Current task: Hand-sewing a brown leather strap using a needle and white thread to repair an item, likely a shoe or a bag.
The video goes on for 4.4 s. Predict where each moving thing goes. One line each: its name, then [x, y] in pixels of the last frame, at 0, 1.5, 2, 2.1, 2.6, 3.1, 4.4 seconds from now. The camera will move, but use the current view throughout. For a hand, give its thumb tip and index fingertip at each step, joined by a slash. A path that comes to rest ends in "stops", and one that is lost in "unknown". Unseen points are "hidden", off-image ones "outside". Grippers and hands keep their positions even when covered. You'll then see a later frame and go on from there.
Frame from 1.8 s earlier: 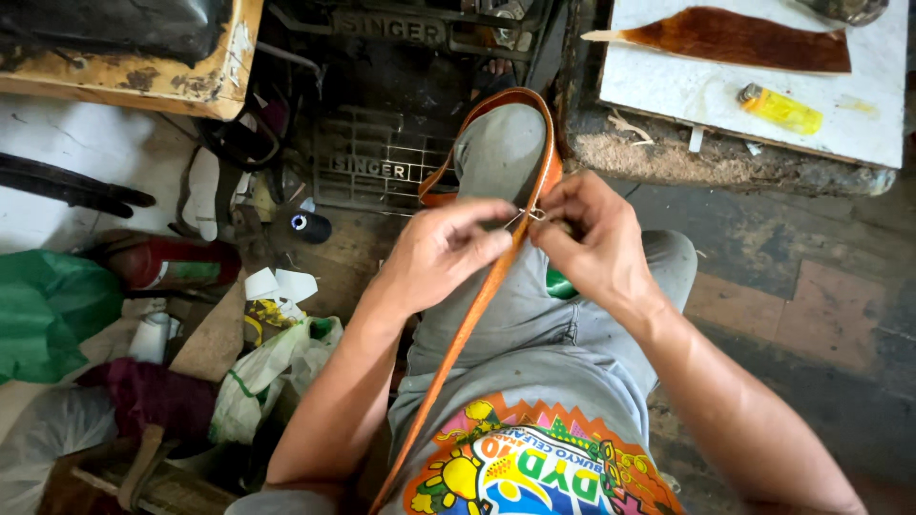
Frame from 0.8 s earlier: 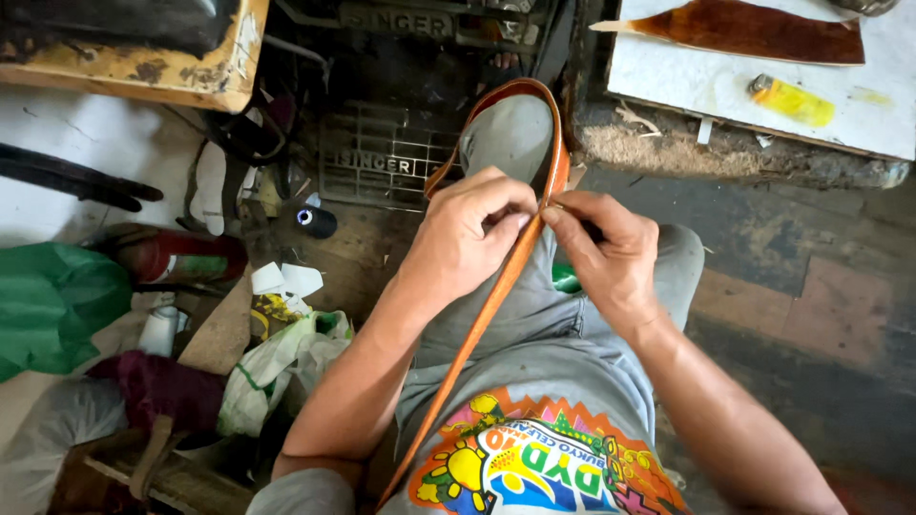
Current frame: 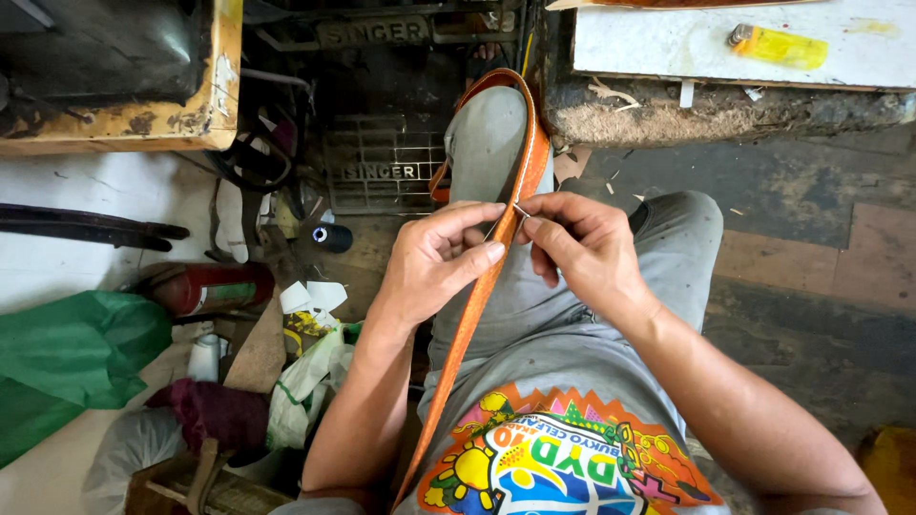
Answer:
wooden-handled stitching awl: [544, 229] [538, 212] [561, 238] [552, 243] [543, 229] [544, 220] [547, 244]
white thread: [494, 229] [509, 204] [503, 225] [489, 231] [489, 231] [501, 218] [491, 230]
left hand: [502, 251]/[503, 211] [490, 214]/[510, 229] [494, 240]/[503, 225] [498, 252]/[498, 217] [497, 258]/[501, 215] [477, 239]/[485, 228] [493, 257]/[492, 223]
right hand: [531, 223]/[520, 211] [525, 208]/[525, 212] [522, 239]/[519, 223] [520, 240]/[510, 226] [530, 228]/[519, 218] [532, 222]/[527, 214] [525, 243]/[513, 228]

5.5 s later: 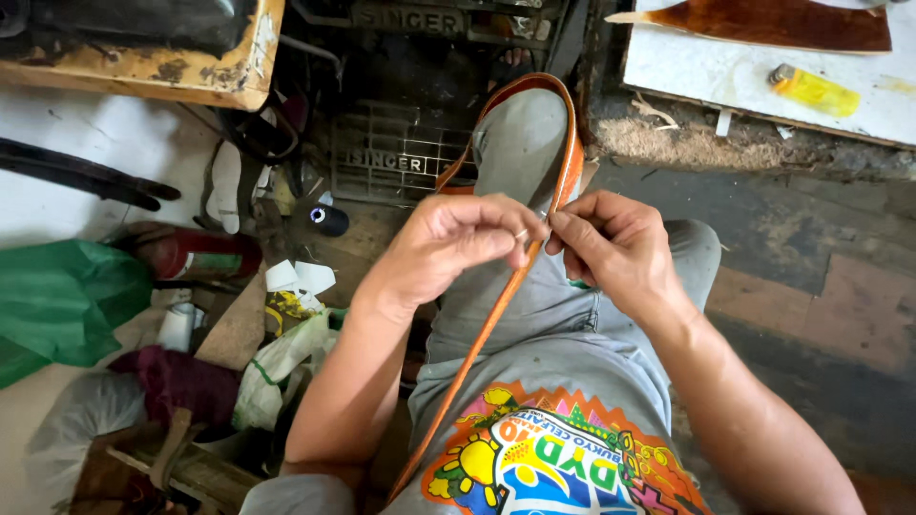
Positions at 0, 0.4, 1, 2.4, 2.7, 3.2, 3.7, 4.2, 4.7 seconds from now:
brown leather strap: [535, 249] [540, 241] [532, 245] [532, 243] [535, 235] [529, 240] [528, 242] [516, 235] [516, 235]
wooden-handled stitching awl: [570, 229] [572, 244] [575, 256] [573, 235] [574, 231] [570, 241] [566, 244] stops
white thread: [524, 233] [534, 233] [547, 233] [540, 220] [529, 218] [537, 220] [470, 227] [499, 169] [523, 144]
left hand: [520, 241]/[532, 238] [526, 220]/[539, 242] [521, 236]/[531, 232] [527, 264]/[538, 223] [504, 227]/[520, 217] [521, 234]/[534, 211] [404, 253]/[401, 252] [477, 171]/[479, 166] [381, 225]/[383, 226]
right hand: [556, 219]/[550, 229] [557, 221]/[555, 226] [542, 255]/[543, 242] [551, 230]/[547, 221] [556, 234]/[560, 211] [547, 240]/[547, 231] [543, 239]/[546, 226] [486, 213]/[488, 154] [652, 88]/[641, 90]

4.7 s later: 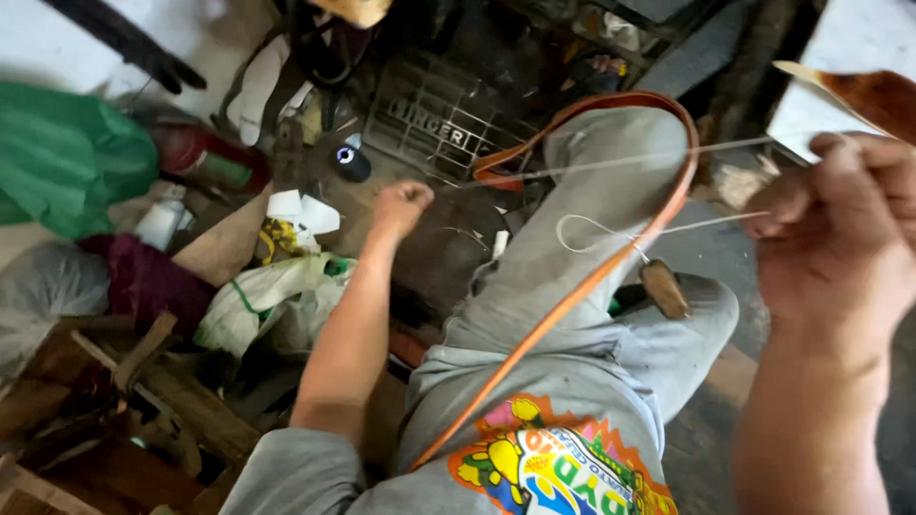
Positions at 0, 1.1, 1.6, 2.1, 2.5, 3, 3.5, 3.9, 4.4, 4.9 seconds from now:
brown leather strap: [624, 255] [624, 255] [624, 255] [624, 255] [624, 255] [624, 255] [619, 246] [617, 253] [644, 233] [639, 233]
wooden-handled stitching awl: [663, 288] [663, 288] [663, 288] [663, 288] [663, 288] [663, 288] [665, 262] [659, 259] [681, 229] [676, 222]
white thread: [630, 160] [564, 170] [606, 110] [680, 229] [775, 190] [693, 221] [568, 222] [633, 228] [660, 205] [673, 200]
left hand: [431, 192]/[431, 193] [330, 7]/[319, 63] [370, 95]/[369, 98] [410, 151]/[409, 151] outside [695, 159]/[732, 67] [497, 188]/[490, 155] [635, 248]/[643, 215] [647, 207]/[651, 191] [652, 197]/[662, 189]
right hand: [835, 154]/[820, 152] [758, 211]/[759, 207] unknown

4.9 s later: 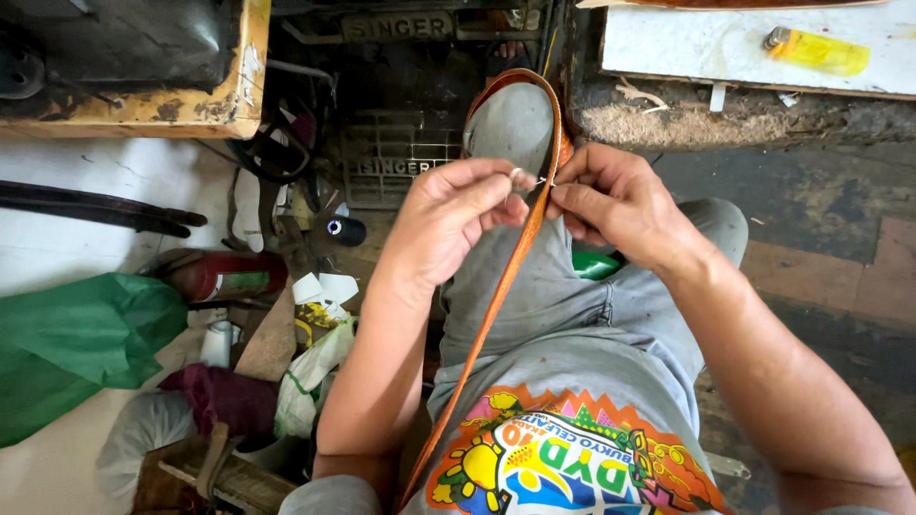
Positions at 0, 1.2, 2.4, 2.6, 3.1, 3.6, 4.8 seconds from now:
wooden-handled stitching awl: [567, 190] [575, 224] [567, 200] [566, 196] [571, 210] [577, 224] [564, 203]
white thread: [532, 179] hidden [532, 199] [540, 183] [539, 187] hidden [540, 191]
left hand: [509, 185]/[521, 173] [540, 234]/[530, 210] [521, 201]/[535, 202] [530, 182]/[542, 175] [534, 194]/[547, 178] [546, 237]/[534, 209] [527, 191]/[552, 184]
right hand: [552, 193]/[550, 189] [556, 221]/[546, 204] [561, 185]/[554, 194] [555, 196]/[551, 198] [552, 202]/[559, 189] [554, 221]/[543, 206] [551, 201]/[550, 203]

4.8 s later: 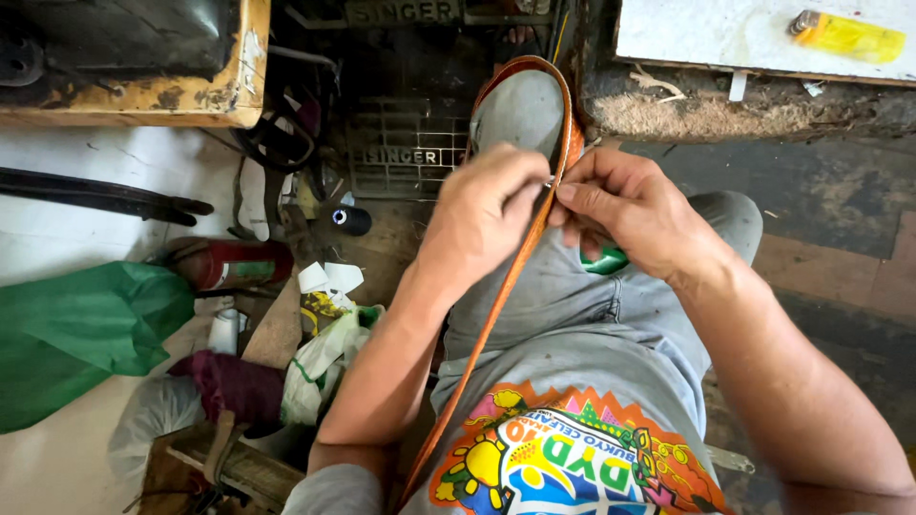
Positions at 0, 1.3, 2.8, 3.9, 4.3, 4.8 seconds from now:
wooden-handled stitching awl: [572, 195] [573, 214] [605, 215] [584, 211] [583, 218] [581, 227]
white thread: [548, 182] hidden [544, 194] [552, 199] [527, 219] [532, 220]
left hand: [535, 181]/[560, 174] [552, 234]/[542, 204] [544, 198]/[553, 189] [553, 243]/[550, 209] [514, 224]/[530, 222] [527, 206]/[551, 218]
right hand: [559, 193]/[558, 195] [562, 213]/[555, 199] [563, 195]/[569, 186] [572, 206]/[568, 188] [557, 198]/[552, 210] [557, 205]/[556, 204]

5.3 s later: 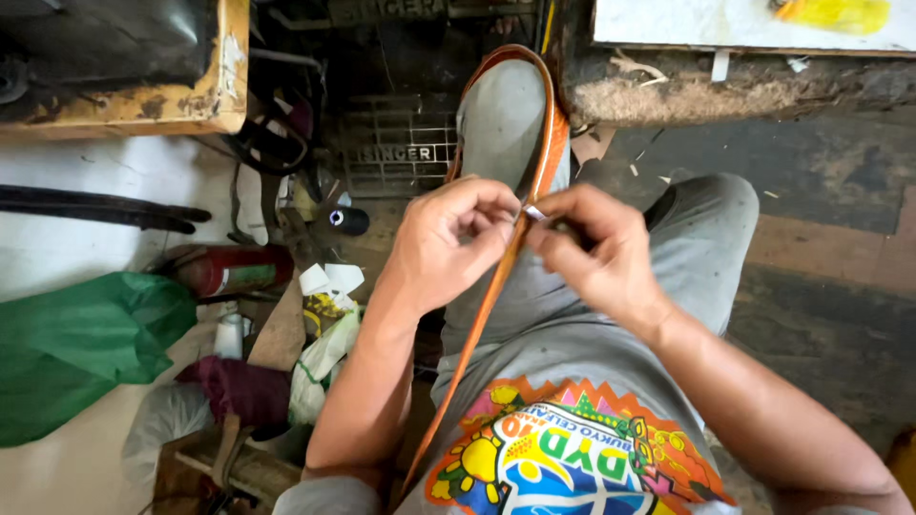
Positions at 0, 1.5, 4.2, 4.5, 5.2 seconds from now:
brown leather strap: [518, 235] [520, 221] [537, 153] [511, 220] [530, 210]
white thread: [518, 215] [499, 192] hidden hidden hidden
left hand: [506, 228]/[519, 206] [479, 215]/[494, 201] [508, 173]/[532, 181] [502, 199]/[514, 196] [533, 171]/[542, 155]
right hand: [535, 237]/[530, 215] [534, 218]/[538, 194] unknown

